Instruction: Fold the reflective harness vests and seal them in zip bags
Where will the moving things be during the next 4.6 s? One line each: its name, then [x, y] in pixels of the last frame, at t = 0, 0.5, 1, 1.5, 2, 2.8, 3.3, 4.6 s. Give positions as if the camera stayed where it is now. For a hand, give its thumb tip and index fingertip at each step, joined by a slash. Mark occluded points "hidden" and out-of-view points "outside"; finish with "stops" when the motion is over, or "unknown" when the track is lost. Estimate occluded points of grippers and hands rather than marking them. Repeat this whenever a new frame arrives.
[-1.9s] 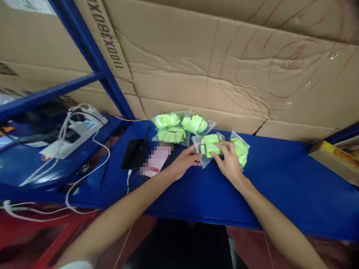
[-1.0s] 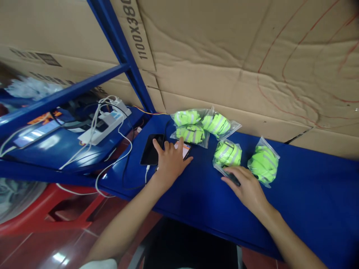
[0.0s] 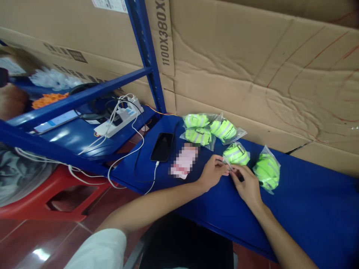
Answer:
neon reflective harness vest: [237, 155] [234, 156] [238, 159] [234, 161] [235, 161] [234, 162] [231, 161] [222, 161]
clear zip bag: [235, 156] [232, 159] [237, 163] [233, 165] [233, 163] [232, 165] [225, 161] [215, 161]
left hand: [229, 166]/[223, 160] [234, 166]/[227, 161] [238, 172]/[236, 169] [233, 174]/[231, 174] [232, 172]/[232, 175] [237, 175]/[232, 182] [218, 153]/[215, 156] [215, 153]/[209, 149]
right hand: [232, 172]/[230, 166] [227, 174]/[231, 162] [237, 175]/[235, 177] [234, 177]/[233, 179] [232, 179]/[234, 172] [238, 181]/[240, 185] [245, 171]/[241, 167] [249, 165]/[246, 157]

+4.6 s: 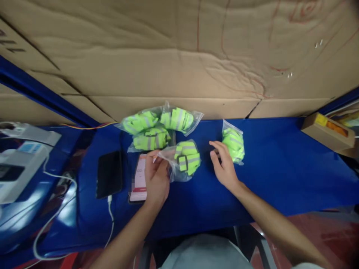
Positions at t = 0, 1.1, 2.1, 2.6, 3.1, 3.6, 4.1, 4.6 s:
neon reflective harness vest: [187, 157] [210, 163] [181, 142] stops
neon reflective harness vest: [233, 144] [233, 144] [233, 144] [228, 142] [215, 158] [218, 166] [214, 148] [208, 153]
clear zip bag: [181, 160] [205, 163] [316, 115] [275, 139] stops
clear zip bag: [233, 142] [233, 142] [233, 142] [227, 140] [214, 156] [218, 167] [215, 148] [208, 153]
left hand: [171, 159]/[163, 156] [182, 165]/[174, 165] [179, 158]/[169, 152] [209, 163]/[206, 157] [205, 165]/[204, 156] [213, 175]/[209, 170] [213, 173]/[209, 179] [206, 165]/[208, 172]
right hand: [212, 153]/[208, 143] [227, 150]/[229, 156] outside [228, 155]/[225, 142] [217, 164]/[220, 143] [224, 169]/[219, 166] [222, 163]/[213, 157] [211, 173]/[208, 171]

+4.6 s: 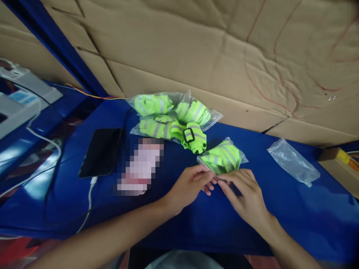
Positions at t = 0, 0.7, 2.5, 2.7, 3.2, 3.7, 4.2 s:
neon reflective harness vest: [222, 158] [227, 166] [221, 140] stops
neon reflective harness vest: [192, 112] [192, 112] [192, 112] [192, 112] [248, 64] [231, 155] [232, 160]
clear zip bag: [222, 158] [227, 169] [265, 183] stops
clear zip bag: [197, 112] [197, 112] [197, 112] [197, 112] [252, 65] [229, 158] [229, 162]
left hand: [220, 172]/[218, 180] [226, 194]/[222, 200] [212, 183]/[215, 176] [206, 176]/[212, 171] [207, 168]/[202, 156] [218, 171]/[217, 178] [224, 187]/[223, 189]
right hand: [220, 183]/[218, 179] [236, 188]/[237, 193] [326, 125]/[339, 137] [230, 115]/[229, 108] [247, 89]/[265, 88] unknown

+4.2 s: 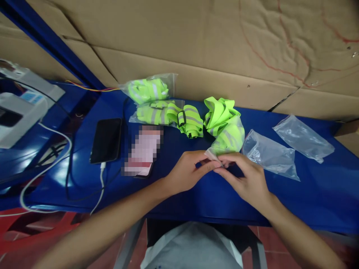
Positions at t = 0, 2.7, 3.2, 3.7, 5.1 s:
neon reflective harness vest: [229, 138] hidden [288, 127] stops
neon reflective harness vest: [148, 90] [148, 90] [148, 90] hidden [214, 132]
clear zip bag: [227, 141] hidden hidden [272, 94] [272, 94]
clear zip bag: [150, 88] [150, 88] [150, 88] hidden [217, 136]
left hand: [221, 164]/[221, 167] [217, 163]/[216, 166] [216, 161]/[216, 165] [208, 151]/[209, 152] [219, 165]/[221, 167]

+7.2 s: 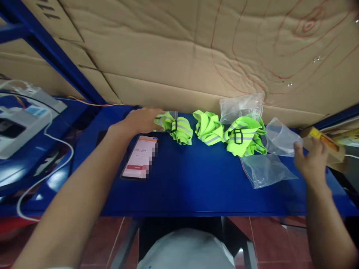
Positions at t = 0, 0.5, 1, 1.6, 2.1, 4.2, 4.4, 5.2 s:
neon reflective harness vest: [164, 120] [154, 86] [204, 145] [197, 145] [199, 147] hidden [211, 148] [223, 162]
clear zip bag: [166, 119] [158, 79] [208, 147] [197, 147] [199, 147] hidden [211, 143] [238, 160]
left hand: [166, 128]/[165, 111] [161, 105]/[143, 77] [199, 162]/[203, 155] [204, 168]/[203, 174] [203, 170]/[203, 173] [203, 161]/[197, 142] [197, 160]/[196, 134] [207, 165]/[209, 168]
right hand: [285, 139]/[300, 142] [265, 144]/[274, 132] [225, 149]/[223, 154] [205, 164]/[209, 161] [208, 167]/[210, 171] unknown

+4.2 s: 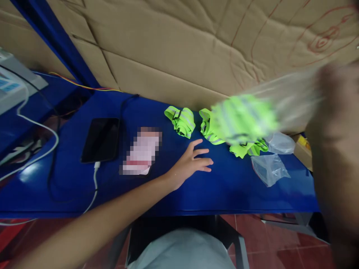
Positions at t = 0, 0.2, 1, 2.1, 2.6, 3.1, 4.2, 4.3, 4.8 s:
neon reflective harness vest: hidden [229, 147] [234, 162] [202, 151] [186, 127] [202, 143] [204, 151] stops
clear zip bag: [248, 110] [248, 110] [248, 110] [248, 110] [248, 110] [248, 110] [333, 128] [336, 129] [280, 149]
clear zip bag: hidden [235, 141] [260, 160] [213, 158] [256, 162] [292, 148] [292, 148] [292, 148] [291, 152]
left hand: [213, 159]/[203, 140] [209, 158]/[205, 131] [218, 164]/[217, 167] [192, 137]/[190, 132] [179, 122]/[172, 119] [194, 144]/[193, 128] [205, 162]/[215, 150] stops

